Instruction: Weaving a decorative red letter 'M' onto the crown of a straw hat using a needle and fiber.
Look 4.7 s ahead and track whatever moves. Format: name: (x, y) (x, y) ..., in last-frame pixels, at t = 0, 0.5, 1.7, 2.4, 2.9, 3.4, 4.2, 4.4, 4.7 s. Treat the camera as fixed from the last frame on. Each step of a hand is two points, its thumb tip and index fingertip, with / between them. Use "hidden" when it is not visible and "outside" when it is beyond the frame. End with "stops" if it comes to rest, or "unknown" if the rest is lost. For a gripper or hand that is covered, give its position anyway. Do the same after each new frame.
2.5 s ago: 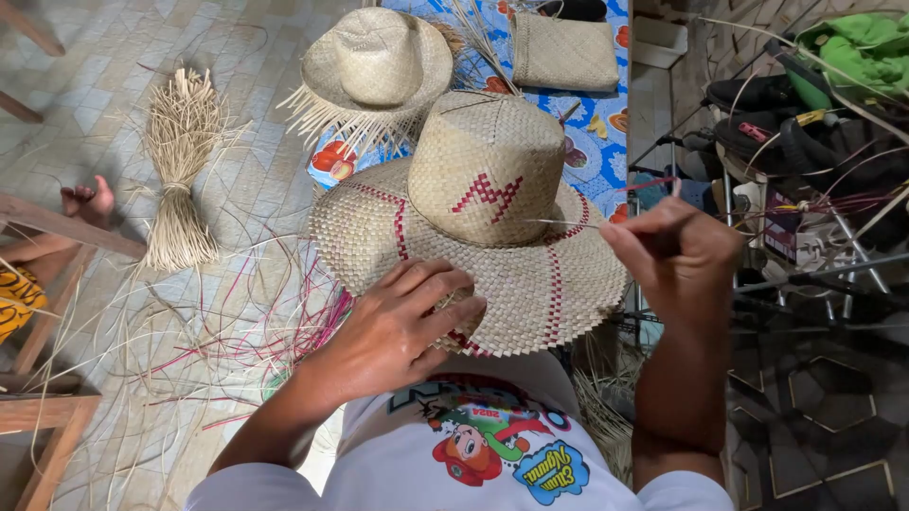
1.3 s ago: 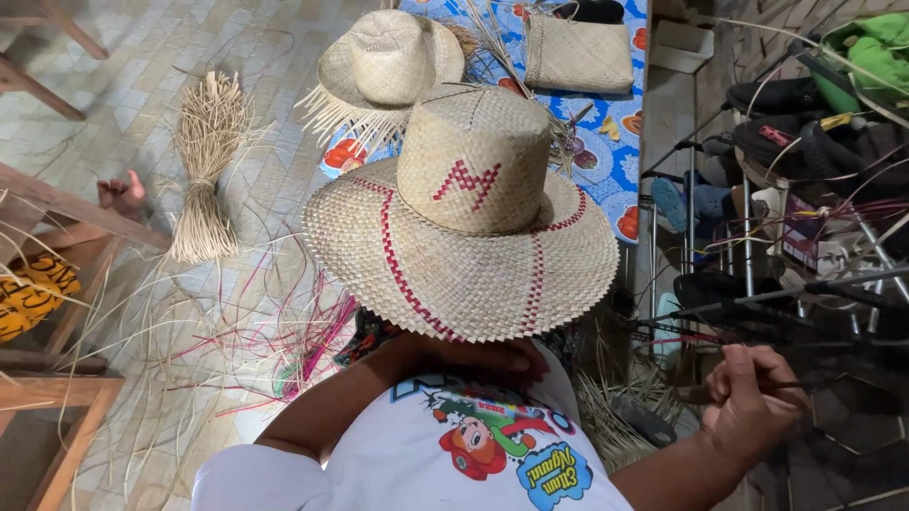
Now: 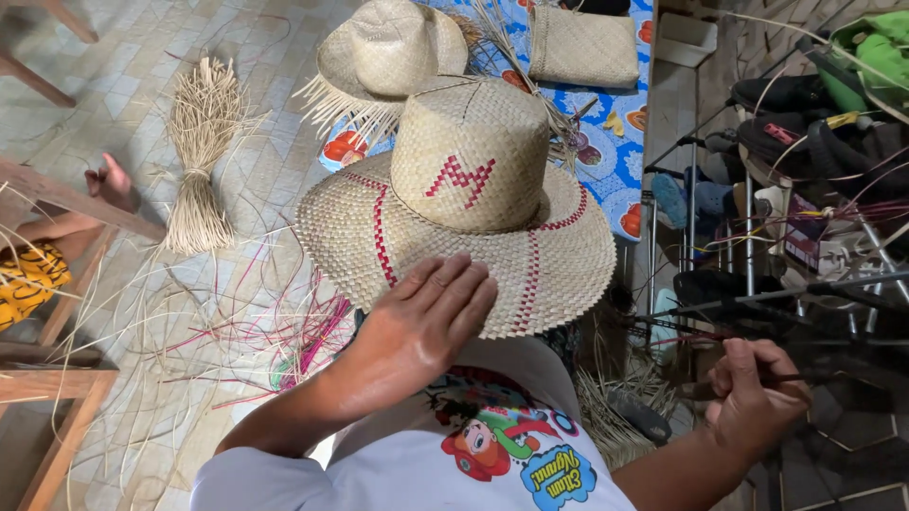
wide-brimmed straw hat with red pattern: (460, 212) (453, 213) (476, 221) (477, 222) (477, 222) (479, 222) (474, 225) stops
dark-bladed knife: (713, 389) hidden (616, 172) (596, 142) (613, 120) (585, 147) (526, 148) (524, 152) (518, 152)
red fiber strip with thin pale tip: (689, 335) (695, 237) (664, 127) (658, 97) (674, 81) (514, 163) (486, 171) (487, 167) (461, 176)
left hand: (474, 308)/(491, 283) (385, 291)/(414, 273) (445, 189)/(438, 188) (454, 187)/(477, 173) (454, 179)/(470, 173) (478, 194)/(448, 181) (467, 190)/(442, 185) (459, 181)/(449, 191) (391, 212)/(384, 238)
right hand: (737, 339)/(734, 356) (696, 248)/(694, 267) (565, 165)/(591, 193) (571, 155)/(606, 177) (568, 146)/(598, 157) (544, 159)/(572, 180) (504, 156)/(519, 159) stops

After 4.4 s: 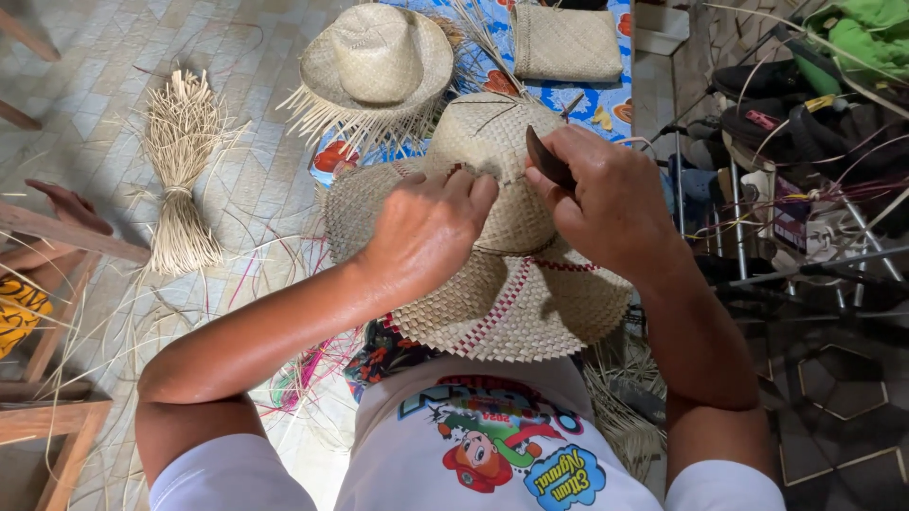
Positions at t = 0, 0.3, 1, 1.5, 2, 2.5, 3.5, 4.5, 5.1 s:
dark-bladed knife: (550, 163) (542, 163) (557, 149) (572, 149) (573, 153) (569, 154) (574, 149) (623, 158) (575, 188)
red fiber strip with thin pale tip: (511, 180) (483, 190) (480, 193) (371, 228) (484, 124) (460, 138) stops
left hand: (483, 196)/(473, 206) (411, 231)/(407, 258) (454, 209)/(442, 219) (243, 262)/(255, 269) (485, 199)/(465, 196) (448, 209)/(454, 218) (468, 192)/(468, 206) (457, 203)/(455, 207) (459, 206)/(457, 208)
right hand: (532, 166)/(540, 173) (529, 170)/(538, 169) (531, 177)/(546, 166) (545, 176)/(561, 169) (545, 169)/(549, 170) (541, 164)/(540, 167) (541, 160)/(544, 165) (630, 167)/(601, 172) (600, 214)/(573, 174)

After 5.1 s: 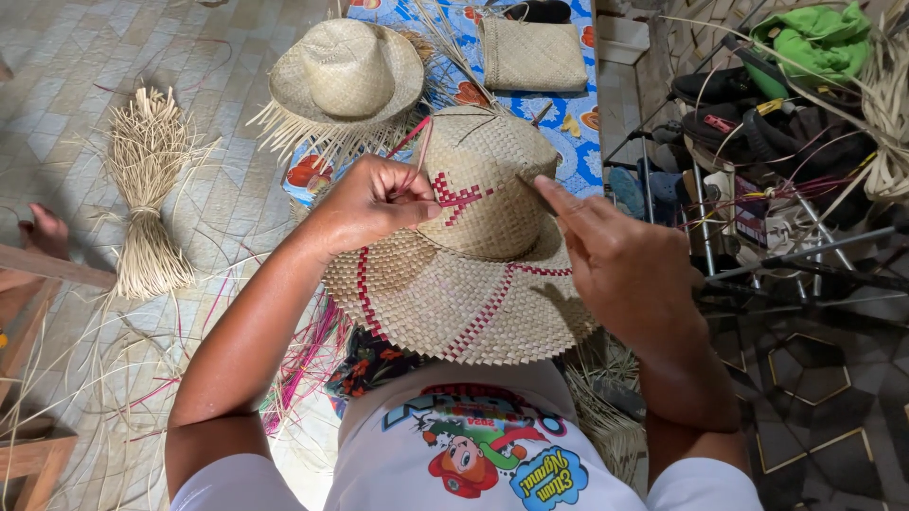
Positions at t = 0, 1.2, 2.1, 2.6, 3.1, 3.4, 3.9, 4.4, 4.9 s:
dark-bladed knife: (541, 193) (507, 218) (680, 92) (619, 162) (576, 210) (617, 163) (568, 203) (600, 129) (517, 162)
red fiber strip with thin pale tip: (425, 146) (433, 129) (570, 139) (640, 115) (626, 134) (597, 139) (590, 130) (528, 172) (489, 186)
left hand: (432, 215)/(430, 217) (469, 206)/(464, 205) (467, 189)/(446, 198) (460, 203)/(460, 207) (465, 210)/(467, 208) (462, 207)/(464, 208) (475, 214)/(448, 204) (473, 212)/(454, 203) (444, 210)/(444, 222)
right hand: (565, 217)/(539, 180) (528, 239)/(511, 196) (625, 80)/(656, 81) (566, 173)/(588, 184) (553, 188)/(576, 205) (564, 171)/(586, 184) (540, 192)/(568, 212) (557, 158)/(576, 162) (508, 174)/(519, 173)

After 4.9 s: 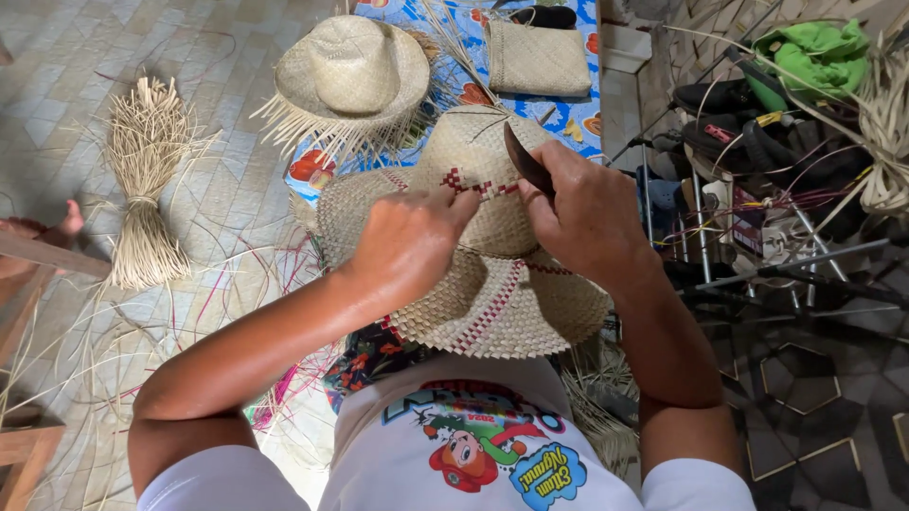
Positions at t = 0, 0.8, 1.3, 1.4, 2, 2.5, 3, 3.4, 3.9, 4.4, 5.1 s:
dark-bladed knife: (530, 166) (537, 165) (520, 165) (516, 164) (541, 164) (542, 166) (544, 174) (581, 178) (539, 202) (511, 220) (511, 223)
red fiber strip with thin pale tip: (501, 189) (451, 215) (216, 152) (331, 162) (441, 155) (464, 155) (455, 145) (455, 145) (457, 146) (400, 140) (447, 134)
left hand: (455, 211)/(454, 223) (396, 234)/(408, 243) (191, 198)/(189, 199) (330, 179)/(335, 185) (437, 218)/(438, 227) (466, 210)/(453, 214) (457, 207)/(458, 217) (454, 209)/(455, 219) (456, 210)/(457, 220) (468, 211)/(469, 213) (476, 219)/(472, 216)
right hand: (520, 178)/(531, 177) (528, 186)/(539, 189) (489, 201)/(540, 190) (493, 195)/(529, 183) (523, 178)/(527, 188) (524, 180)/(526, 187) (525, 183)/(527, 183) (589, 190)/(578, 193) (561, 218)/(547, 196) (543, 249)/(516, 208) (525, 248)/(513, 202)

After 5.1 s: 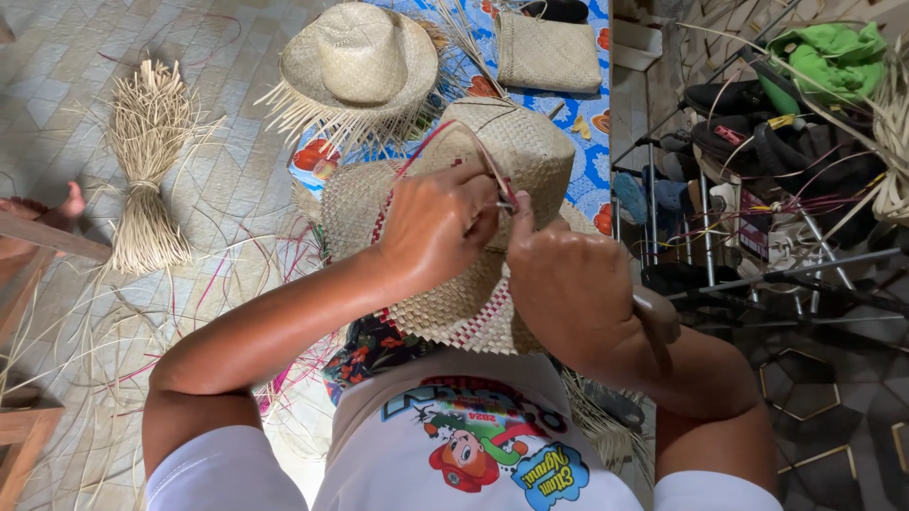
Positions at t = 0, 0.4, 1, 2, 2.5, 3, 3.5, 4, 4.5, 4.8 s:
dark-bladed knife: (518, 220) (629, 201) (570, 200) (622, 170) (592, 205) (542, 172) (541, 169) (549, 170) (535, 164) (554, 168)
red fiber strip with thin pale tip: (457, 128) (514, 125) hidden (658, 124) (625, 133) (491, 196) (466, 207) (457, 213) (258, 141) (477, 119)
left hand: (484, 215)/(480, 212) (481, 194)/(495, 192) (550, 204)/(570, 190) (483, 213)/(487, 199) (484, 208)/(468, 203) (487, 214)/(463, 192) (386, 229)/(413, 234) (407, 224)/(418, 236) (241, 167)/(245, 159) (481, 207)/(468, 207)
right hand: (532, 246)/(522, 199) (564, 222)/(579, 151) (526, 204)/(534, 189) (575, 183)/(613, 189) (561, 192)/(585, 209) (512, 182)/(535, 184) (527, 175)/(537, 177) (537, 182)/(546, 193) (500, 196)/(554, 188) (532, 185)/(544, 189)

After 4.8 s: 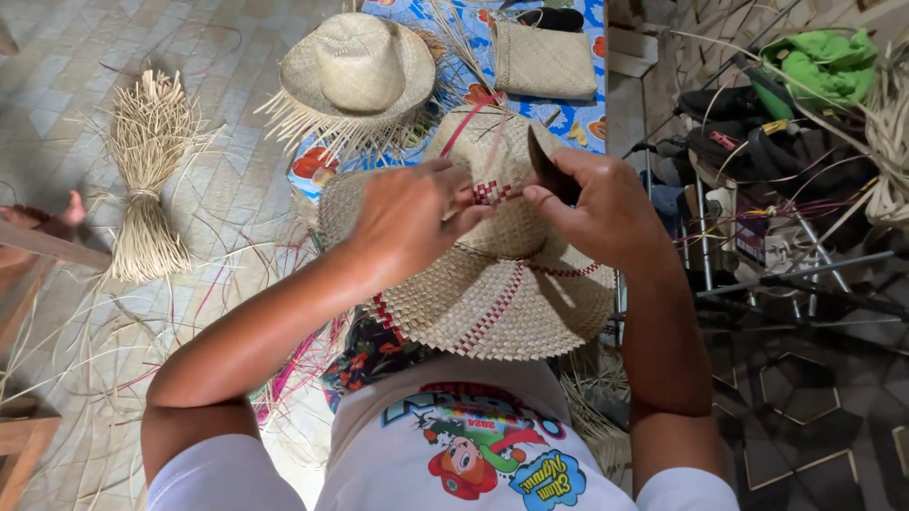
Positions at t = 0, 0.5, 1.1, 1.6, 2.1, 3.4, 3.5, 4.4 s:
dark-bladed knife: (551, 172) (551, 169) (559, 170) (595, 155) (577, 200) (512, 224) (511, 224) (575, 222)
red fiber strip with thin pale tip: (474, 124) (430, 152) (443, 119) (452, 130) (456, 129) (449, 127) (453, 127) (510, 174)
left hand: (478, 210)/(466, 210) (408, 220)/(418, 225) (461, 204)/(461, 219) (456, 207)/(457, 219) (456, 209)/(458, 222) (476, 215)/(473, 220) (475, 219)/(468, 221) (490, 226)/(478, 224)
right hand: (529, 188)/(541, 192) (529, 183)/(532, 188) (528, 181)/(531, 188) (602, 178)/(582, 179) (590, 213)/(577, 197) (536, 257)/(521, 216) (536, 260)/(521, 216) (531, 244)/(526, 231)

